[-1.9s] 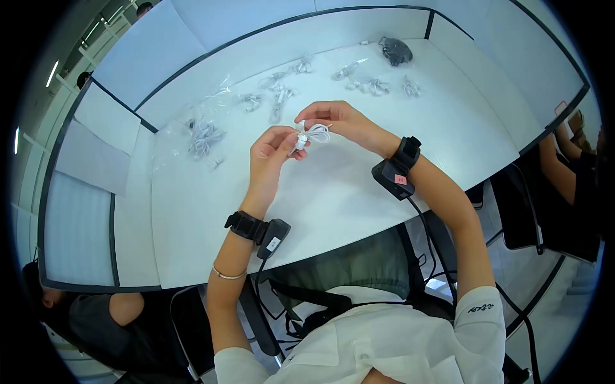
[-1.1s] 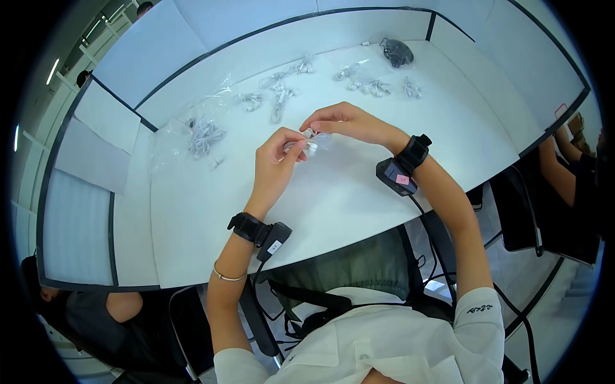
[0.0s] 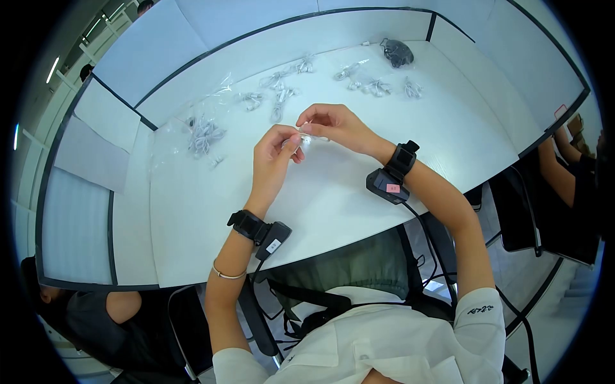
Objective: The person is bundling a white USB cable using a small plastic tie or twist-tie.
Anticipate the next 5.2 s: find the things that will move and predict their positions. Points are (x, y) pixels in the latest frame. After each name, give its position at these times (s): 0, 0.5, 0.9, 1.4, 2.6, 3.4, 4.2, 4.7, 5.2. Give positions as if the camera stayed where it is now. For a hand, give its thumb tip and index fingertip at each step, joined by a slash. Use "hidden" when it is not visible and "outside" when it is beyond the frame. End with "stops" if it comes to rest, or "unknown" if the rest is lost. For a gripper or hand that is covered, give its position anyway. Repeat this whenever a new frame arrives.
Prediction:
right hand: (305, 129)/(301, 128) (305, 129)/(301, 125) (306, 129)/(302, 125) (305, 127)/(296, 122) (303, 134)/(294, 124) (304, 139)/(296, 130) (301, 144)/(297, 133) (305, 134)/(297, 123) (303, 133)/(291, 125)

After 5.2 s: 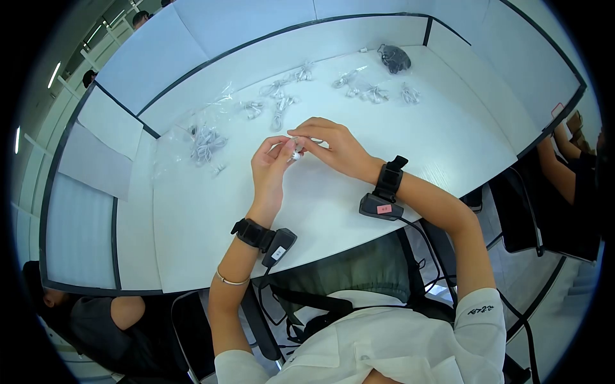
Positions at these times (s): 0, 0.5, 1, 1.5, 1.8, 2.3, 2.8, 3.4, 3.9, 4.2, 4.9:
right hand: (303, 142)/(291, 134) (302, 141)/(291, 134) (303, 143)/(297, 135) (304, 143)/(301, 136) (305, 142)/(308, 134) (304, 137)/(305, 133) (309, 132)/(302, 125) (301, 148)/(302, 137) (301, 149)/(304, 138) (303, 148)/(305, 139) (298, 146)/(308, 144)

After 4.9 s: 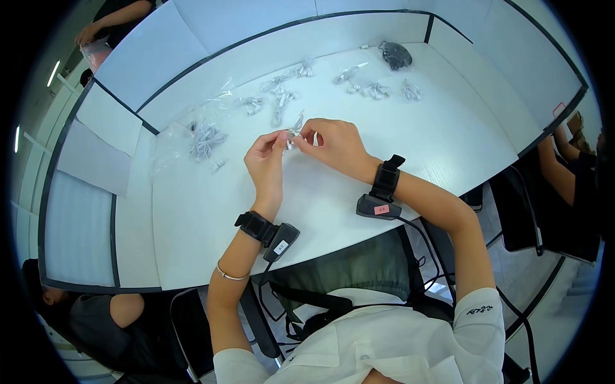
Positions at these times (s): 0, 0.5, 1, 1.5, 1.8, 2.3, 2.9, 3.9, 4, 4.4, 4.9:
white coiled cable: (293, 132) (293, 135) (292, 138) (292, 132) (307, 136) (315, 137) (317, 141) (316, 144) (314, 142) (302, 137) (297, 131)
left hand: (283, 134)/(284, 133) (285, 133)/(285, 131) (282, 135)/(284, 135) (279, 136)/(287, 132) (286, 142)/(295, 137) (298, 143)/(304, 144) (305, 153)/(307, 149) (306, 156)/(306, 159) (306, 155)/(306, 160) (295, 142)/(298, 150) (297, 141)/(301, 150)
right hand: (298, 142)/(308, 140) (300, 145)/(308, 141) (301, 151)/(308, 147) (306, 128)/(308, 120) (300, 143)/(300, 137) (309, 144)/(312, 139) (314, 148)/(315, 144) (313, 154)/(309, 147) (310, 150)/(302, 136) (301, 134)/(306, 113) (298, 140)/(303, 130)

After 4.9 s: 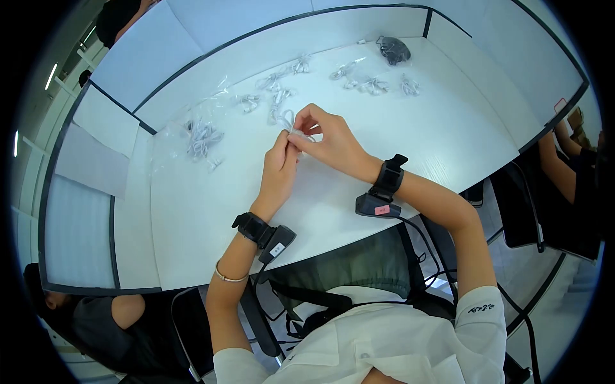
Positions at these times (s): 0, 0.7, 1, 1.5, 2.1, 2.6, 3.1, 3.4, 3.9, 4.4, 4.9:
white coiled cable: (293, 129) (292, 129) (295, 130) (298, 131) (303, 137) (298, 132) (295, 132) (294, 135) (284, 131) (280, 126) (280, 125)
left hand: (293, 139)/(297, 148) (291, 140)/(294, 138) (292, 140)/(295, 138) (297, 145)/(298, 146) (298, 137)/(296, 124) (295, 138)/(291, 128) (300, 140)/(288, 130) (300, 140)/(287, 136) (293, 137)/(276, 139) (286, 131)/(274, 134) (282, 129)/(279, 121)
right hand: (294, 137)/(299, 127) (296, 136)/(293, 124) (296, 136)/(295, 125) (297, 138)/(297, 127) (307, 146)/(302, 136) (304, 142)/(300, 130) (301, 136)/(296, 127) (298, 140)/(291, 123) (297, 138)/(288, 136) (296, 140)/(306, 154) (296, 145)/(306, 154)

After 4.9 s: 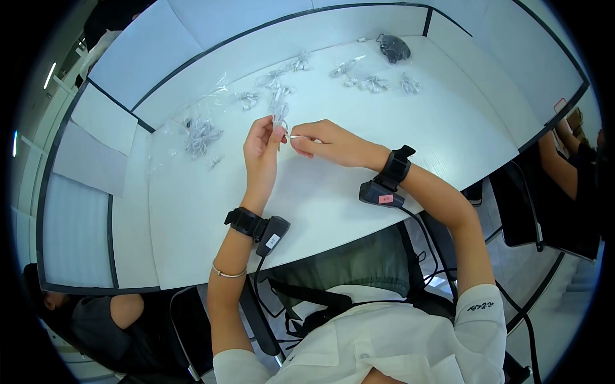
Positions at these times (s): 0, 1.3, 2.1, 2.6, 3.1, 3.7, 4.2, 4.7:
white coiled cable: (280, 122) (275, 124) (281, 129) (295, 133) (290, 127) (288, 123) (295, 125) (293, 124)
left hand: (281, 126)/(279, 118) (275, 126)/(278, 122) (281, 133)/(284, 127) (295, 139)/(291, 128) (289, 133)/(287, 125) (283, 129)/(282, 120) (289, 131)/(288, 122) (289, 134)/(285, 121)
right hand: (296, 142)/(306, 152) (300, 143)/(308, 150) (307, 151)/(301, 155) (301, 140)/(295, 141) (297, 133)/(292, 134) (293, 134)/(295, 133) (298, 132)/(300, 131) (294, 135)/(315, 137)

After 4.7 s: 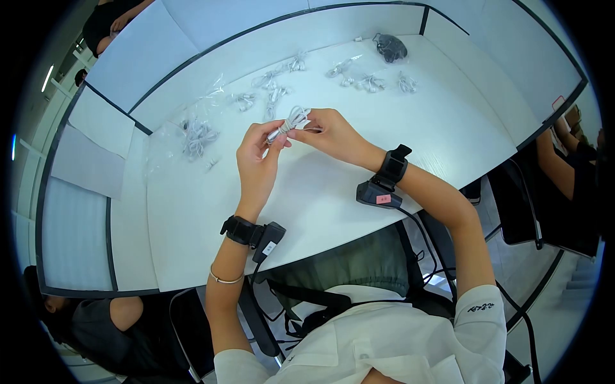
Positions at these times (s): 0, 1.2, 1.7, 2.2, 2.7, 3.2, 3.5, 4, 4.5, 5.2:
white coiled cable: (289, 125) (293, 129) (289, 127) (286, 129) (287, 138) (283, 142) (279, 143) (277, 140) stops
right hand: (290, 136)/(311, 138) (295, 138)/(289, 125) (296, 131)/(295, 104) (300, 131)/(298, 126) (299, 131)/(301, 127) (295, 133)/(301, 130) stops

